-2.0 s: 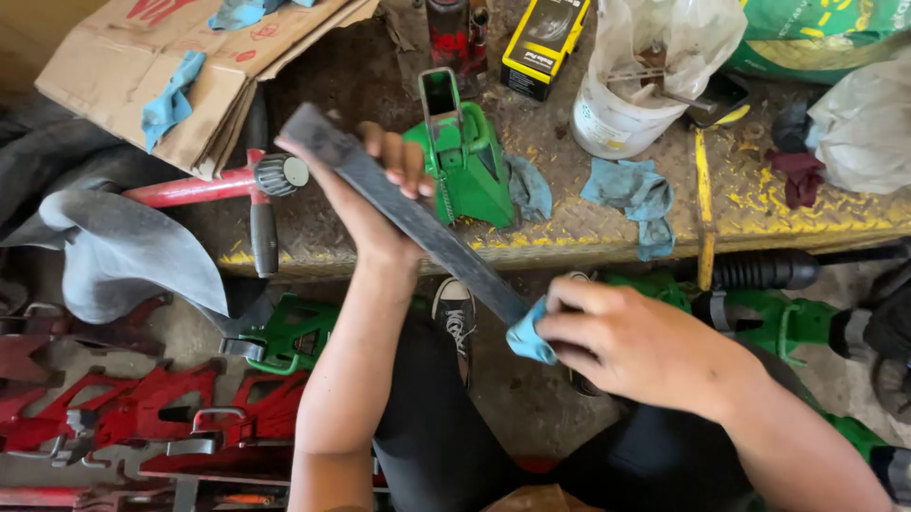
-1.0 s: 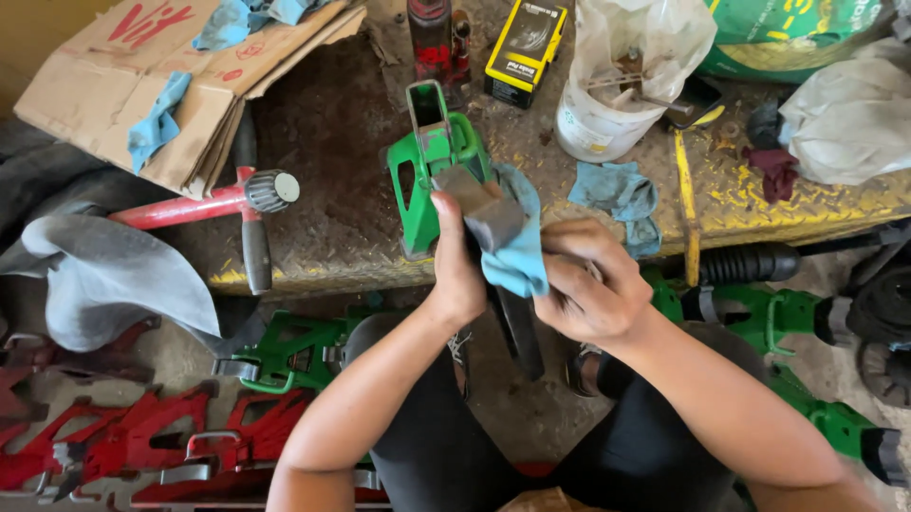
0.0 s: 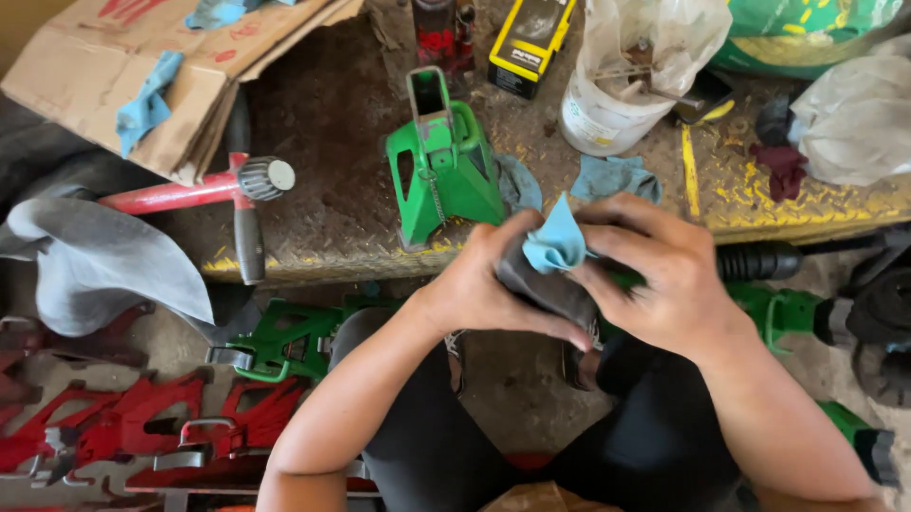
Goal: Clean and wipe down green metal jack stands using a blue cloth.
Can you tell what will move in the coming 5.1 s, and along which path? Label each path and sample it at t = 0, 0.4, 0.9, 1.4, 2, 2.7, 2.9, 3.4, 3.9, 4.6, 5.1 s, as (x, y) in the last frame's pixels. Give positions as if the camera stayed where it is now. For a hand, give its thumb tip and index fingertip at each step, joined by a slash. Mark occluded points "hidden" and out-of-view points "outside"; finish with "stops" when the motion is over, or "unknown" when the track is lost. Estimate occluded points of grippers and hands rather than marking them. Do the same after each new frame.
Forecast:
dark metal jack stand ratchet bar: (544, 284) (549, 299) (525, 260) (560, 181) (579, 118) (560, 169) (547, 180) (552, 234) (540, 239) (509, 198) (505, 201)
blue wiping cloth: (555, 242) (537, 265) (553, 280) (618, 173) (589, 140) (591, 161) (587, 177) (563, 178) (571, 182) (534, 200) (531, 208)
left hand: (578, 342)/(555, 251) (565, 351)/(560, 244) (570, 328)/(554, 237) (582, 200)/(560, 153) (594, 154)/(567, 87) (594, 152)/(599, 136) (526, 108)/(562, 138) (508, 120)/(541, 142) (495, 128)/(537, 145) (437, 134)/(476, 148) (422, 136)/(460, 149)
right hand: (581, 266)/(571, 232) (566, 289)/(559, 260) (594, 314)/(571, 285) (620, 195)/(637, 164) (584, 159)/(602, 135) (584, 185)/(591, 160) (582, 192)/(588, 172) (573, 188)/(571, 169) (570, 194)/(580, 177) (546, 224)/(547, 197) (554, 237)/(553, 214)

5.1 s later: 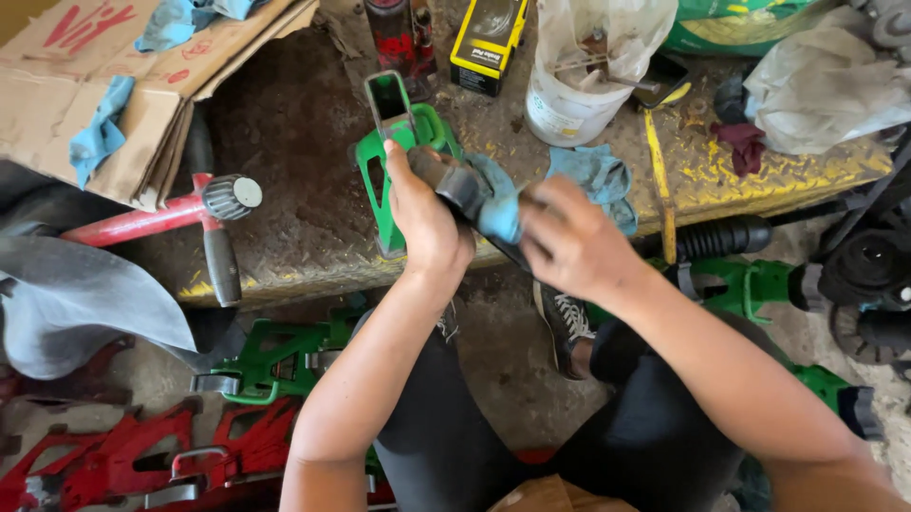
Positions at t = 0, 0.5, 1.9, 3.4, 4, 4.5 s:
dark metal jack stand ratchet bar: (474, 206) (466, 211) (419, 215) (377, 201) (415, 223) (387, 211)
blue wiping cloth: (500, 210) (514, 217) (510, 226) (523, 233) (543, 312) (524, 280)
left hand: (384, 147)/(424, 157) (374, 151)/(418, 161) (317, 165)/(364, 176) (273, 131)/(319, 136) (315, 154)/(364, 163) (291, 183)/(359, 163)
right hand: (526, 238)/(522, 215) (524, 243)/(532, 217) (521, 249)/(519, 235) (528, 256)/(531, 237) (549, 322)/(554, 325) (543, 307)/(548, 295)

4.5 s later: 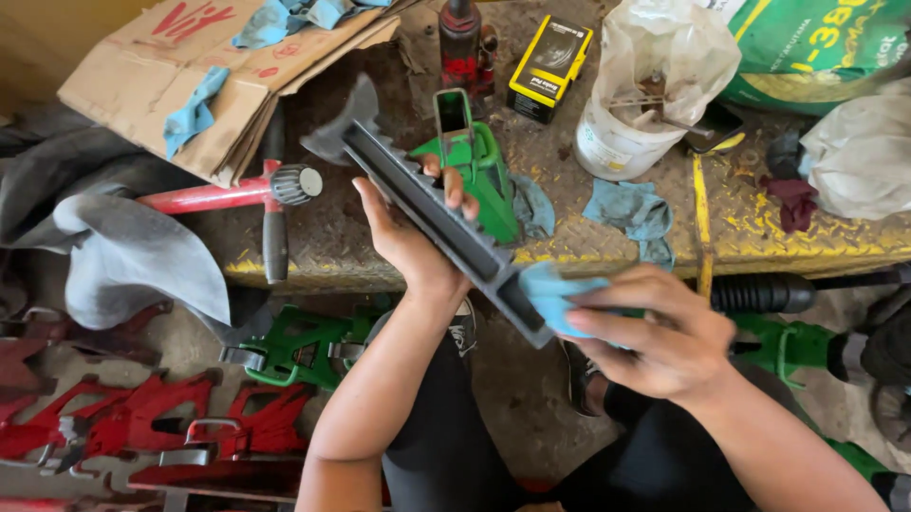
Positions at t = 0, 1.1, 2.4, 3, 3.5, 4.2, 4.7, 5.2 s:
dark metal jack stand ratchet bar: (434, 216) (446, 213) (558, 286) (576, 272) (557, 278) (530, 257) (503, 209) (493, 254)
blue wiping cloth: (557, 296) (508, 295) (590, 232) (637, 227) (601, 281) (615, 238) (611, 218) (569, 209)
left hand: (353, 180)/(416, 169) (392, 177)/(461, 185) (540, 274)/(570, 240) (569, 296)/(572, 215) (549, 287)/(570, 224) (557, 276)/(534, 226) (534, 222)/(497, 213) (430, 173)/(504, 209)
right hand: (571, 325)/(578, 312) (527, 335)/(505, 311) (611, 247)/(621, 243) (648, 244)/(659, 229) (624, 302)/(627, 286) (628, 259)/(633, 246) (625, 239)/(628, 222) (577, 245)/(599, 225)

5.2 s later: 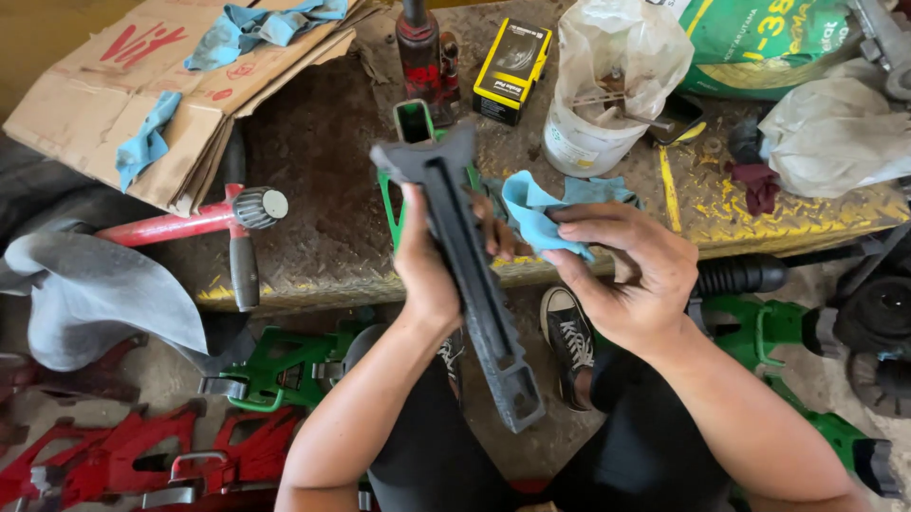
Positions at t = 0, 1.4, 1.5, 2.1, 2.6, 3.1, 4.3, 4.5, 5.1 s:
dark metal jack stand ratchet bar: (467, 263) (465, 265) (491, 252) (523, 294) (521, 301) (447, 243) (521, 303) (518, 306) (424, 247)
blue wiping cloth: (538, 213) (509, 278) (525, 256) (560, 210) (546, 248) (497, 324) (541, 244) (518, 244) (493, 333)
left hand: (397, 185)/(475, 216) (474, 257)/(509, 248) (510, 293)/(511, 256) (478, 219)/(552, 247) (472, 232)/(539, 222) (373, 215)/(465, 224) (479, 245)/(546, 234) (471, 237)/(532, 239) (326, 215)/(436, 215)
right hand: (549, 249)/(568, 229) (519, 298)/(526, 284) (531, 278)/(542, 264) (596, 230)/(598, 202) (546, 272)/(541, 234) (520, 354)/(506, 337) (545, 264)/(555, 248) (532, 271)/(531, 261) (512, 377)/(504, 355)

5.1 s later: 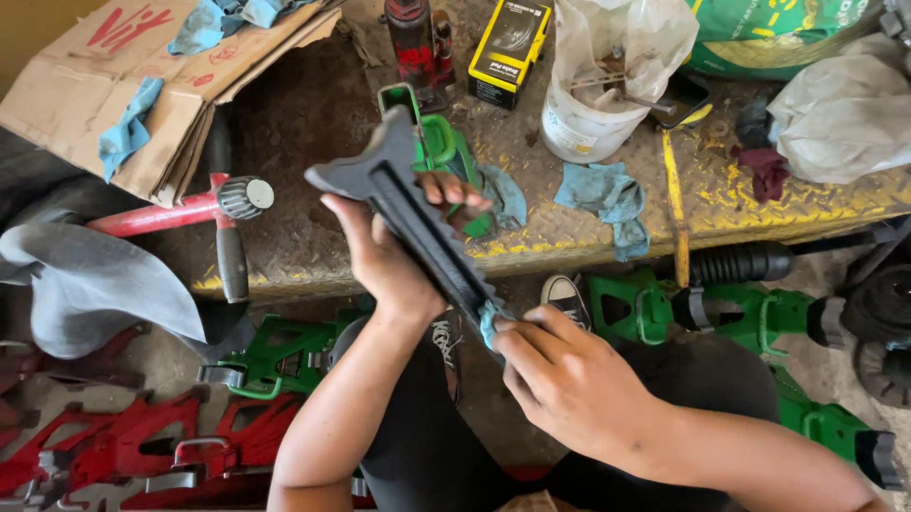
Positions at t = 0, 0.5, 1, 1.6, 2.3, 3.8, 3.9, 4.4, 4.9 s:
dark metal jack stand ratchet bar: (420, 235) (408, 245) (393, 230) (519, 291) (466, 252) (529, 296) (541, 302) (536, 308) (525, 305)
blue wiping cloth: (491, 323) (520, 346) (513, 324) (535, 251) hidden (525, 290) (535, 327) (551, 359) (568, 307)
left hand: (317, 202)/(431, 201) (294, 200)/(391, 195) (277, 201)/(381, 178) (501, 208)/(534, 210) (411, 173)/(464, 186) (484, 238)/(536, 274) (517, 290)/(518, 257) (514, 292)/(516, 260) (490, 263)/(515, 245)
right hand: (510, 368)/(502, 346) (549, 388)/(527, 361) (550, 357)/(516, 318) (544, 267)/(538, 248) (547, 410)/(538, 393) (570, 317)/(548, 305) (579, 333)/(555, 319) (579, 350)/(562, 340) (597, 323)/(584, 318)

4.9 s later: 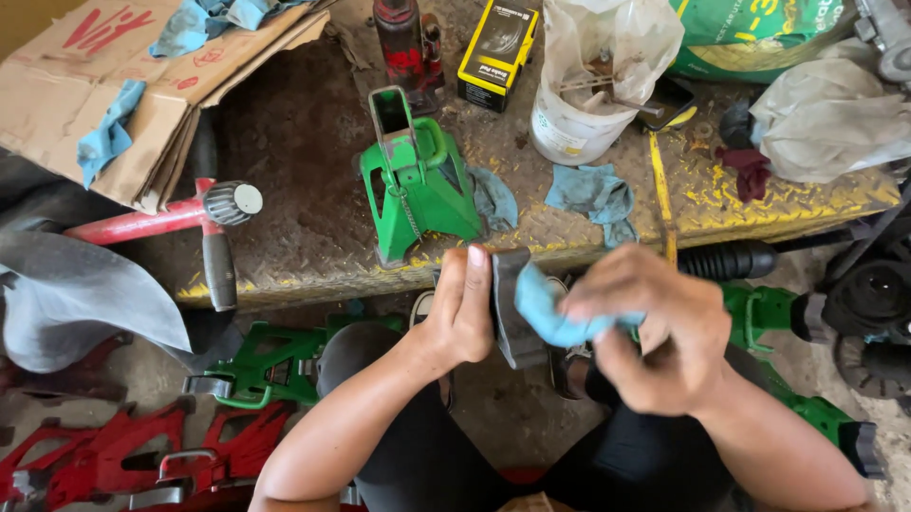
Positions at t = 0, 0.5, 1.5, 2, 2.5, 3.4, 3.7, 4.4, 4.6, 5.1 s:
dark metal jack stand ratchet bar: (514, 309) (538, 327) (542, 246) (506, 249) (494, 272) (500, 292) (505, 305) (504, 302) (493, 308) (493, 311)
blue wiping cloth: (557, 310) (549, 246) (561, 190) (535, 210) (489, 274) (505, 314) (498, 249) (506, 221) (510, 247) (506, 247)
left hand: (479, 267)/(504, 249) (534, 291)/(531, 296) (539, 201)/(564, 181) (562, 279)/(514, 203) (521, 328)/(476, 270) (540, 372)/(510, 327) (542, 377)/(509, 335) (526, 390)/(478, 326) (492, 395)/(470, 333) (481, 399)/(467, 325)
right hand: (586, 326)/(573, 321) (573, 264)/(570, 234) (540, 205)/(551, 183) (506, 223)/(527, 196) (497, 282)/(482, 266) (524, 330)/(502, 322) (515, 252)/(493, 247) (522, 226)/(501, 219) (526, 244)/(502, 243) (509, 261)/(501, 251)

